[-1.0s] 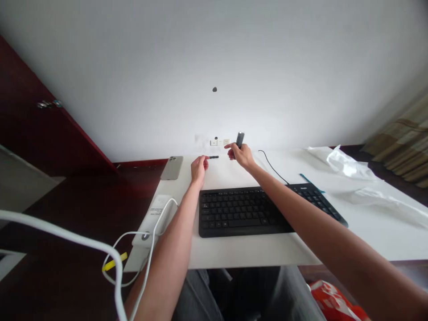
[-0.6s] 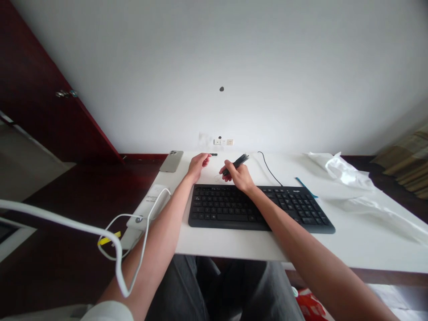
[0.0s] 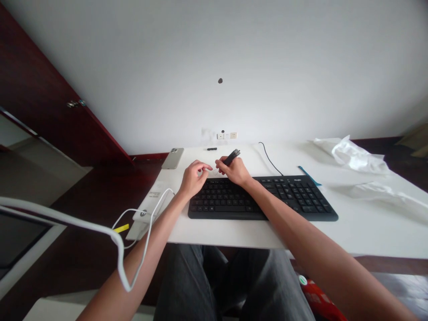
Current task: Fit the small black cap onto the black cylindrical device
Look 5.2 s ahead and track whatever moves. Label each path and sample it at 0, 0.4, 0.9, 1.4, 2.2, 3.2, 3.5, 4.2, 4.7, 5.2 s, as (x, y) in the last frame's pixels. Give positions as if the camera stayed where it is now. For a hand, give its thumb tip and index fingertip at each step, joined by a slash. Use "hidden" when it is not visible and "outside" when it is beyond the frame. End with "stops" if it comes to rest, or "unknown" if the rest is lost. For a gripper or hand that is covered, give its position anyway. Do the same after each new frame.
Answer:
black cylindrical device: (230, 159) (229, 161) (226, 162) (224, 161) (221, 161) (219, 165) (213, 166) (219, 161) stops
left hand: (205, 171)/(213, 170) (206, 179)/(212, 181) (206, 181)/(212, 184) (208, 181)/(214, 181) (209, 183)/(213, 182) (215, 182)/(213, 179) (217, 184)/(213, 179) (211, 180)/(212, 179) stops
right hand: (217, 162)/(218, 169) (216, 163)/(216, 170) (215, 166)/(216, 173) (215, 167)/(216, 175) (215, 170)/(216, 179) (210, 170)/(215, 177) (204, 173)/(212, 182) (209, 168)/(216, 178) (209, 171)/(214, 180) (211, 171)/(216, 178)

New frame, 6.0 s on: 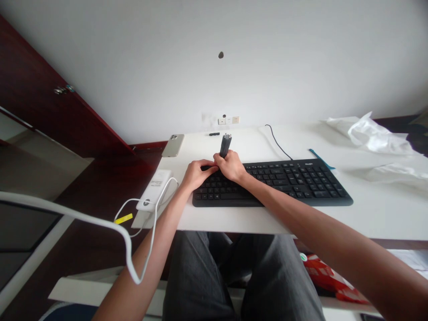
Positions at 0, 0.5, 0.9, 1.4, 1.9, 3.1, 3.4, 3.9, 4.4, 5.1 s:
black cylindrical device: (225, 146) (228, 144) (234, 142) (229, 142) (225, 144) (227, 143) (227, 143) (227, 142) (230, 143) (233, 139)
left hand: (218, 167)/(217, 166) (217, 167)/(218, 166) (216, 167)/(218, 167) (217, 168)/(218, 167) (217, 167)/(218, 166) (217, 169)/(218, 170) (216, 170)/(218, 170) (215, 164)/(216, 164) (210, 160)/(211, 159) (221, 170)/(221, 167)
right hand: (216, 157)/(221, 164) (217, 154)/(220, 163) (222, 149)/(222, 159) (221, 152)/(222, 160) (218, 155)/(224, 162) (219, 153)/(225, 161) (219, 153)/(226, 160) (219, 153)/(224, 160) (220, 150)/(217, 157) (223, 146)/(224, 157)

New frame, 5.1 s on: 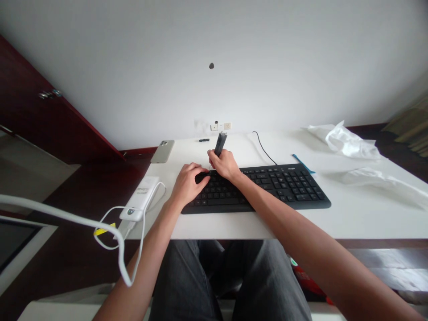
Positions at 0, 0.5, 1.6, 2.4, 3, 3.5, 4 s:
black cylindrical device: (219, 145) (214, 149) (212, 156) (215, 151) (213, 160) (207, 159) (210, 152)
right hand: (210, 152)/(212, 163) (207, 157)/(210, 167) (206, 164)/(210, 171) (209, 157)/(214, 167) (212, 164)/(218, 169) (203, 164)/(214, 171) (210, 162)/(215, 168)

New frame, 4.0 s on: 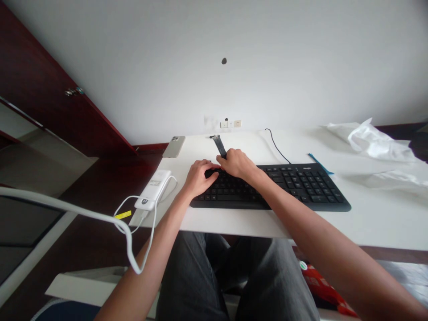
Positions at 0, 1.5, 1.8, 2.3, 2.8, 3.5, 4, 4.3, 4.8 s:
black cylindrical device: (221, 148) (225, 149) (224, 150) (226, 148) (227, 149) (228, 148) (238, 142) (238, 143) (237, 146)
left hand: (216, 172)/(220, 169) (220, 171)/(217, 172) (220, 172)/(216, 171) (217, 168)/(218, 169) (221, 171)/(217, 172) (221, 169)/(220, 169) (219, 171)/(221, 167) (220, 170)/(221, 168) (205, 132)/(207, 131)
right hand: (220, 158)/(225, 164) (215, 158)/(217, 169) (213, 158)/(215, 170) (215, 158)/(222, 168) (216, 159)/(219, 169) (219, 157)/(224, 164) (225, 150)/(230, 158) (225, 149)/(230, 157) (240, 147)/(238, 144)

